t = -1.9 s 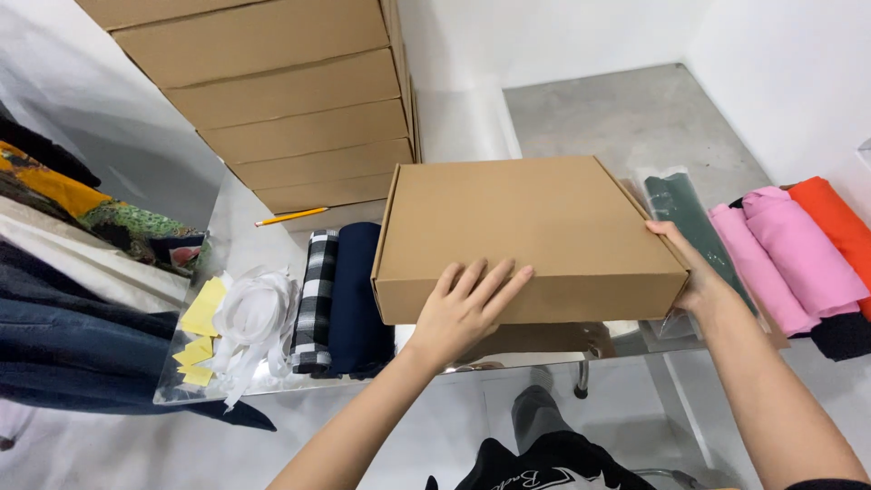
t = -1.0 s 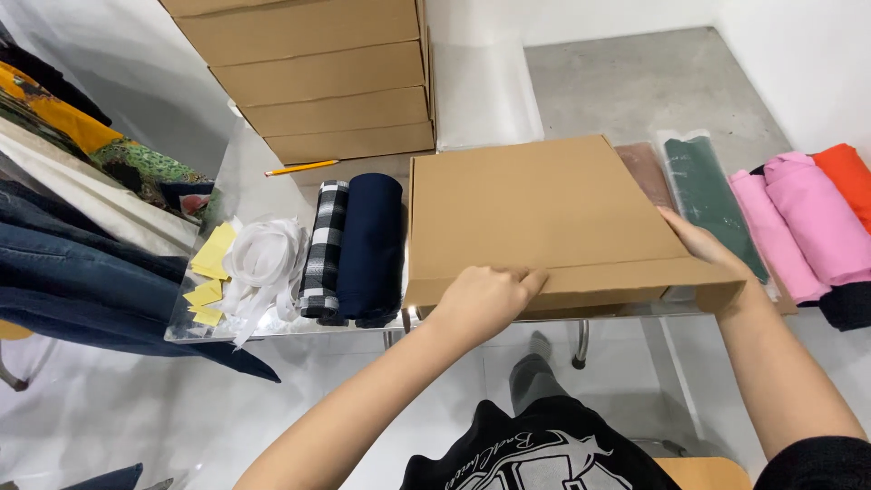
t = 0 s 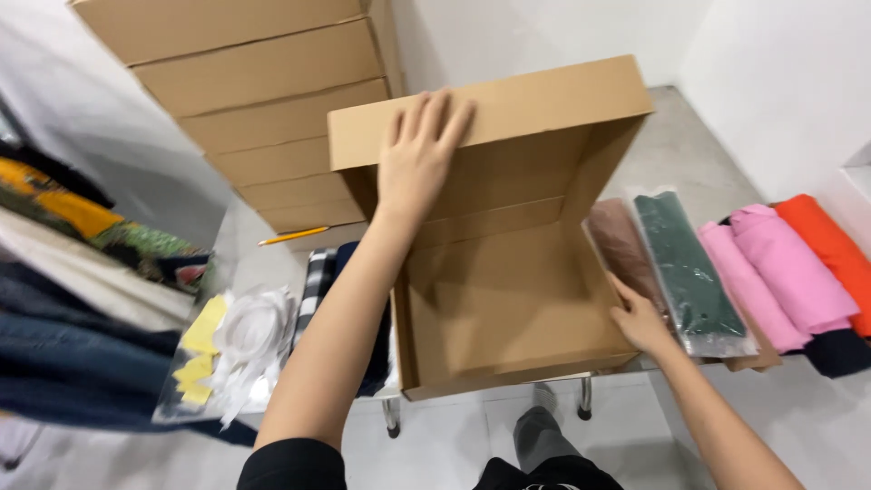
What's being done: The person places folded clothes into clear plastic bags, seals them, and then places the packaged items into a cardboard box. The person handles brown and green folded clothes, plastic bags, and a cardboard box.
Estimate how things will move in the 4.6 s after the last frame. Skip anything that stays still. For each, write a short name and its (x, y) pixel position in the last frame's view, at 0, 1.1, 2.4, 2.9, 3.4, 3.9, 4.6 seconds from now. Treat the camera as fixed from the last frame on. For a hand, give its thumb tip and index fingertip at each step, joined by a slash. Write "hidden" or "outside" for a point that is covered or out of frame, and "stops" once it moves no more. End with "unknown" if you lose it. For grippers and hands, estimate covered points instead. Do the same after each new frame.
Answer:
brown cardboard mailer box: (501, 259) (478, 254) (488, 255) stops
green garment in clear plastic bag: (685, 269) (678, 258) (517, 312) (503, 335) (509, 331) stops
left hand: (441, 127)/(467, 102) (498, 305)/(481, 279) (385, 329)/(374, 300) (399, 334)/(384, 299) (464, 322)/(454, 300) (493, 318)/(480, 303) (492, 319)/(478, 314)
right hand: (617, 313)/(603, 271) (677, 266)/(709, 275) (541, 307)/(527, 294) (517, 330)/(496, 303) (640, 266)/(668, 265) (620, 281)/(647, 273) (625, 283)/(657, 263)

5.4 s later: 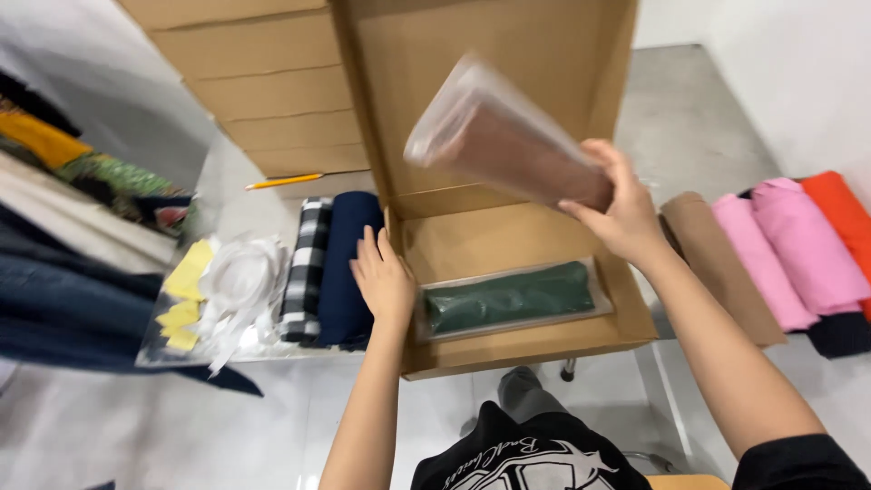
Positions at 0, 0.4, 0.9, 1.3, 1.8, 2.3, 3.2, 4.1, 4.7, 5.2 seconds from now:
brown cardboard mailer box: (501, 225) (491, 202) (486, 199) (489, 185) (487, 169) (492, 160) (502, 234) (498, 245) (501, 244) (515, 254)
brown garment in clear plastic bag: (514, 147) (468, 240) (475, 183) (475, 183) (475, 183) (475, 183) hidden hidden hidden hidden
left hand: (396, 260)/(382, 232) (392, 274)/(383, 260) (389, 265)/(382, 250) (388, 244)/(382, 229) (383, 220)/(380, 206) (339, 107)/(334, 89) (350, 282)/(344, 238) (399, 301)/(398, 282) (403, 286)/(389, 276) (381, 287)/(405, 294)
right hand: (563, 207)/(592, 142) (505, 253)/(491, 224) (555, 131)/(554, 116) (605, 103)/(610, 77) (626, 107)/(637, 83) (649, 61)/(635, 56) (646, 268)/(659, 220) (584, 337)/(611, 284) (609, 273)/(609, 260) (688, 266)/(639, 280)

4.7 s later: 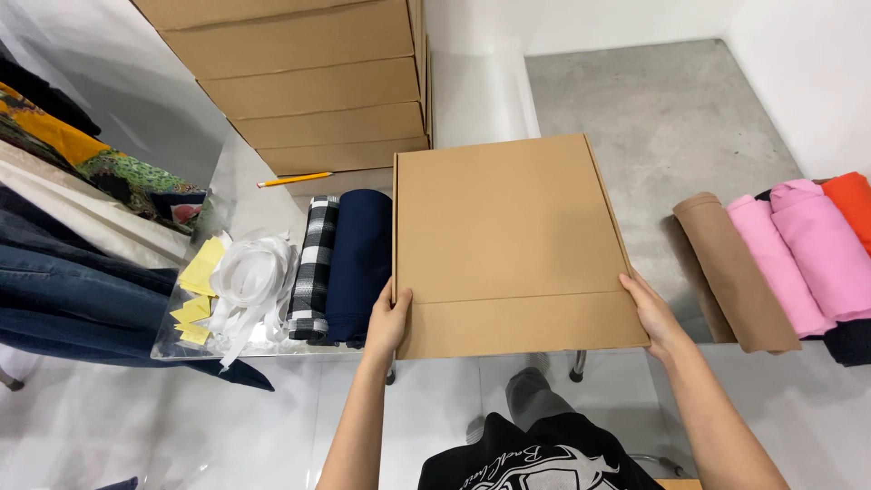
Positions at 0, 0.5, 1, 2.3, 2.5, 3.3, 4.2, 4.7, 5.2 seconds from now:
brown cardboard mailer box: (510, 242) (524, 254) (531, 185) (521, 173) (519, 170) (537, 255) (515, 260) stops
left hand: (411, 283)/(397, 273) (388, 285)/(412, 292) (314, 230)/(360, 183) (308, 152)/(350, 122) (371, 179)/(372, 164) (426, 325)/(398, 286) (393, 343)/(385, 325) (259, 297)/(254, 292) (266, 284)/(260, 287)
right hand: (620, 273)/(620, 260) (703, 267)/(651, 281) (773, 185)/(691, 163) (797, 100)/(708, 84) (696, 131)/(688, 127) (698, 257)/(695, 242) (437, 319)/(440, 287) (400, 289)/(403, 262) (406, 290)/(408, 265)

